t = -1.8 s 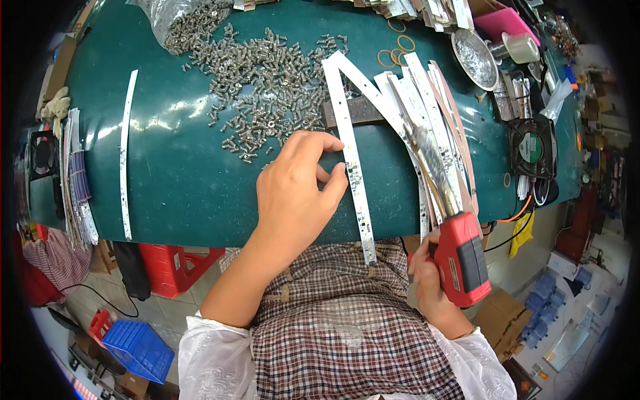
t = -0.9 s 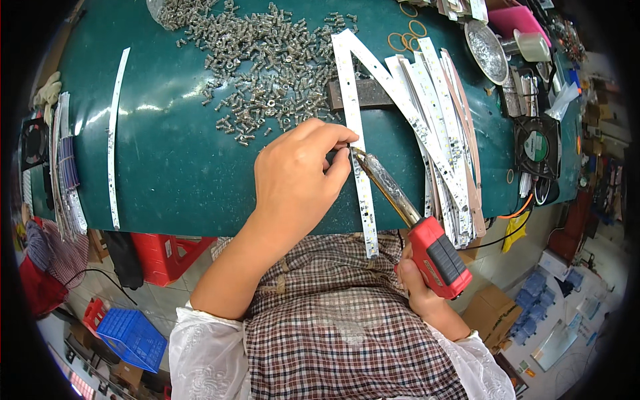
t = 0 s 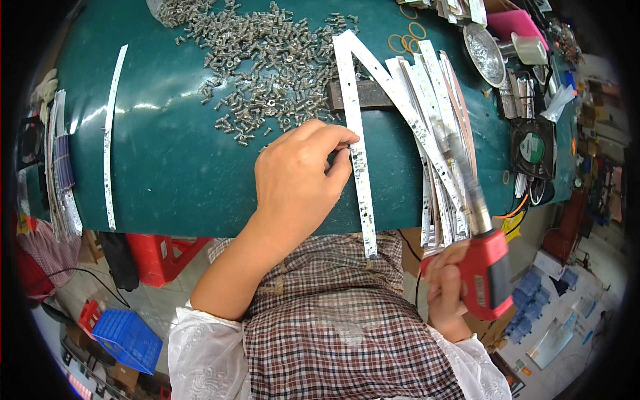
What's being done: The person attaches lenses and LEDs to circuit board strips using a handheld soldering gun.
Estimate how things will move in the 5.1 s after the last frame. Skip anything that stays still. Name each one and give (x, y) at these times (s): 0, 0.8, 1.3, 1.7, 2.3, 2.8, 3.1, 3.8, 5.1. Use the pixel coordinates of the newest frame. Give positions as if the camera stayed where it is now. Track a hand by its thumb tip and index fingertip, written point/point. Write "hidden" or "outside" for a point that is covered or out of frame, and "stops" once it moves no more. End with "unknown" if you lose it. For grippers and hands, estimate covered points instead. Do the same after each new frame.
red soldering gun: (485, 268) (470, 127) (548, 235) (526, 225) (508, 219) (495, 219) (477, 205) (440, 192) (430, 216)
white LED circuit strip: (358, 151) (359, 150) (326, 126) (110, 142) stops
white LED circuit strip: (418, 122) (430, 94) (524, 165) (489, 165) (466, 158) (452, 154) (425, 147) (364, 152) (363, 153)
small metal component: hidden hidden hidden hidden hidden (209, 96) (222, 106) (355, 177) (356, 173)
right hand: (431, 269)/(437, 254) (445, 153)/(477, 134) (480, 208)/(529, 193) (451, 213)/(504, 194) (430, 213)/(479, 192) (417, 221)/(464, 194) (404, 215)/(446, 181) (362, 219)/(388, 194) (357, 221)/(389, 197)

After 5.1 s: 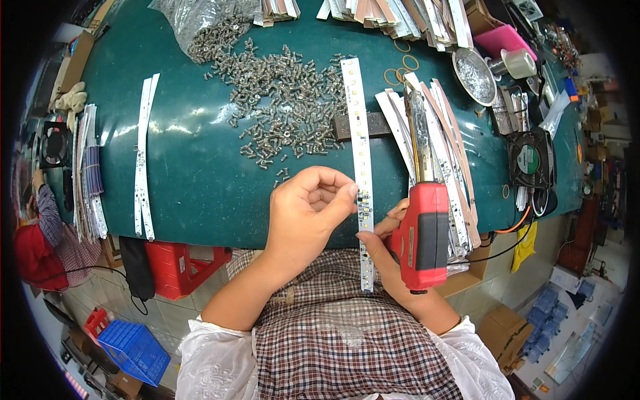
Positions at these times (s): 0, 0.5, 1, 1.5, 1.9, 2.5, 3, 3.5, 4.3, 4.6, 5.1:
red soldering gun: (425, 228) (432, 217) (454, 252) (435, 269) (431, 264) (433, 267) (434, 267) (513, 244) (473, 154) (500, 168) (565, 246)
white LED circuit strip: (363, 175) (367, 174) (355, 173) (356, 171) (356, 172) (355, 172) (356, 171) (356, 171) (318, 149) (149, 160) (144, 157)
small metal component: (357, 192) (361, 193) (354, 180) (348, 169) (349, 169) (350, 168) (350, 168) hidden hidden hidden hidden
left hand: (351, 187)/(348, 185) (355, 187)/(355, 183) (346, 172)/(340, 166) (342, 174)/(348, 161) (341, 172)/(350, 159) (344, 171)/(351, 160) (344, 171)/(351, 160) (342, 173)/(351, 162) (324, 183)/(326, 139) (152, 162)/(135, 129) (142, 154)/(127, 127)
right hand: (361, 235)/(387, 212) (364, 232)/(388, 212) (400, 256)/(408, 237) (397, 283)/(401, 267) (396, 277)/(398, 266) (395, 280)/(400, 267) (398, 280)/(401, 268) (463, 240)/(493, 225) (458, 178)/(480, 158) (470, 187)/(494, 171) (536, 251)/(552, 229)

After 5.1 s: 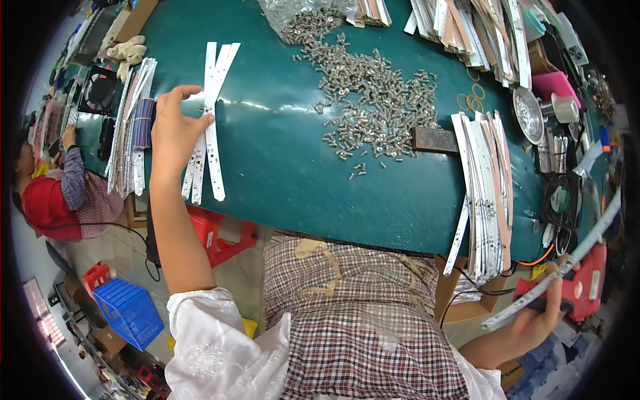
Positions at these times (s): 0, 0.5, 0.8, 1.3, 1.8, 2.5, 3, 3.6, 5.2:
red soldering gun: (580, 280) (533, 259) (529, 250) (518, 243) (513, 241) (503, 235) (486, 216) (486, 218) (467, 286)
white LED circuit strip: (568, 265) (504, 219) (495, 214) (477, 206) (467, 207) (452, 201) (433, 183) (434, 188) (425, 184)
small metal component: hidden hidden (318, 109) (326, 113) (345, 106) (355, 115) (416, 189) (423, 207) (414, 182)
left hand: (205, 119)/(194, 89) (306, 113)/(305, 101) (314, 115)/(313, 107) (318, 113)/(320, 107) (347, 112)/(337, 124) (351, 116)/(348, 105) (409, 184)/(410, 179) (417, 203)/(415, 193) (407, 187)/(413, 174)
right hand: (556, 281)/(571, 264) (477, 267)/(517, 240) (471, 264)/(509, 237) (458, 257)/(498, 231) (452, 259)/(488, 230) (440, 258)/(475, 225) (422, 234)/(455, 205) (427, 233)/(456, 208) (430, 294)/(436, 280)

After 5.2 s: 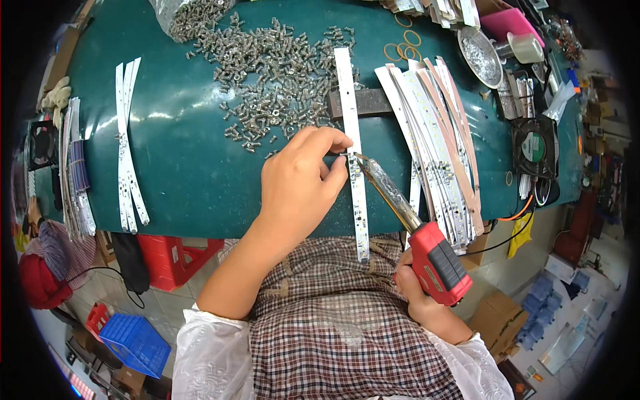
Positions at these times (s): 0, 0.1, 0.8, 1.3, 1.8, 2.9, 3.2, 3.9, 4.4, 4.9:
red soldering gun: (436, 259) (433, 257) (430, 257) (500, 279) (500, 188) (579, 255) (557, 237) (533, 229) (510, 195) (464, 173)
white LED circuit strip: (355, 157) (355, 156) (352, 155) (352, 156) (357, 156) (130, 141) (126, 143) (121, 143) stops
white LED circuit strip: hidden hidden hidden hidden hidden (553, 230) (532, 221) (512, 192) (458, 163) (374, 155)
small metal component: hidden hidden hidden hidden hidden hidden hidden (227, 108) (277, 120) (366, 172)
left hand: (338, 162)/(342, 146) (338, 163)/(344, 147) (339, 159)/(345, 146) (339, 160)/(345, 147) (352, 175)/(357, 146) (128, 136)/(121, 111) (128, 131)/(119, 115) (220, 113)/(215, 105) (262, 114)/(265, 108) (354, 170)/(354, 159)
right hand: (395, 273)/(399, 258) (393, 272)/(397, 258) (391, 271)/(396, 258) (457, 271)/(461, 266) (465, 196)/(493, 185) (559, 239)/(570, 227) (528, 236)/(543, 214) (469, 244)/(518, 202) (434, 217)/(476, 180) (390, 200)/(418, 168)

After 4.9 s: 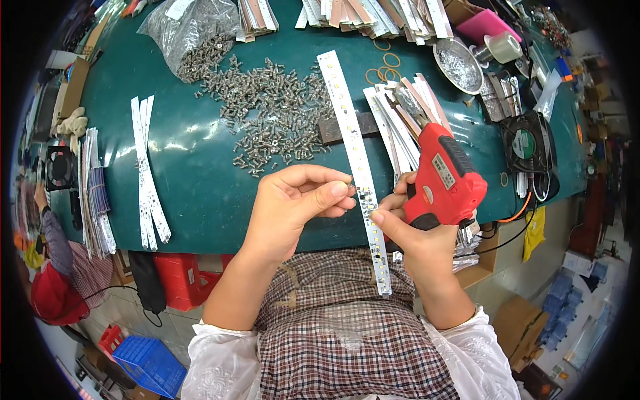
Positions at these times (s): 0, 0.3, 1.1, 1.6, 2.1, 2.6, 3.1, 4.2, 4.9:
red soldering gun: (444, 178) (444, 181) (443, 183) (441, 184) (442, 194) (443, 187) (460, 204) (428, 256) (454, 266)
white LED circuit strip: (360, 172) (363, 175) (363, 175) (365, 176) (360, 179) (363, 177) (352, 172) (340, 170) (340, 170)
small metal component: (353, 187) (357, 192) (357, 192) (358, 190) (360, 192) (363, 194) hidden (338, 168) (339, 167)
left hand: (341, 186)/(343, 177) (346, 188)/(346, 181) (348, 187)/(352, 187) (350, 186)/(354, 187) (353, 189)/(345, 187) (354, 186)/(356, 181) (348, 174)/(348, 172) (332, 175)/(338, 160) (333, 175)/(340, 160)
right hand: (377, 210)/(401, 179) (378, 212)/(404, 183) (376, 216)/(404, 183) (374, 220)/(402, 182) (370, 222)/(401, 188) (376, 214)/(405, 182) (397, 221)/(416, 193) (391, 274)/(393, 258) (411, 275)/(416, 273)

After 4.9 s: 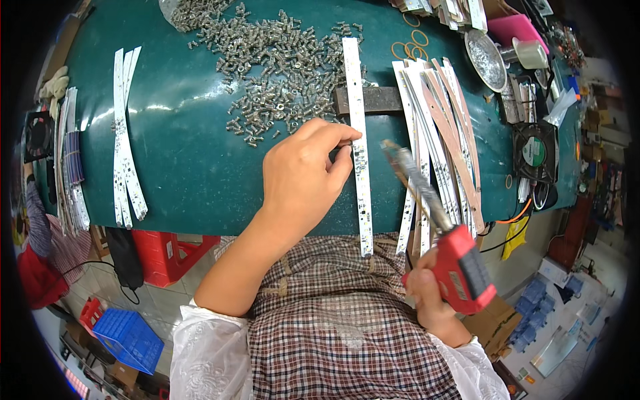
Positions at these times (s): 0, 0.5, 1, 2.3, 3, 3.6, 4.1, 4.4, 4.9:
red soldering gun: (460, 266) (449, 184) (493, 163) (503, 227) (460, 216) stops
white LED circuit strip: (360, 150) (364, 151) (301, 119) (119, 141) stops
white LED circuit strip: hidden hidden hidden (437, 180) (393, 185) (387, 184) (393, 181) stops
small metal component: hidden hidden hidden (274, 159) (370, 182) (379, 193) (385, 197) stops
left hand: (343, 153)/(353, 136) (357, 165)/(359, 138) (308, 151)/(308, 104) (270, 168)/(260, 163) (359, 179)/(362, 170) (370, 188)/(372, 188) (374, 190)/(381, 192) stops
right hand: (415, 271)/(419, 269) (429, 193)/(461, 178) (438, 184)/(470, 161) (425, 235)/(466, 205) (388, 231)/(424, 202) (384, 231)/(418, 202) stops

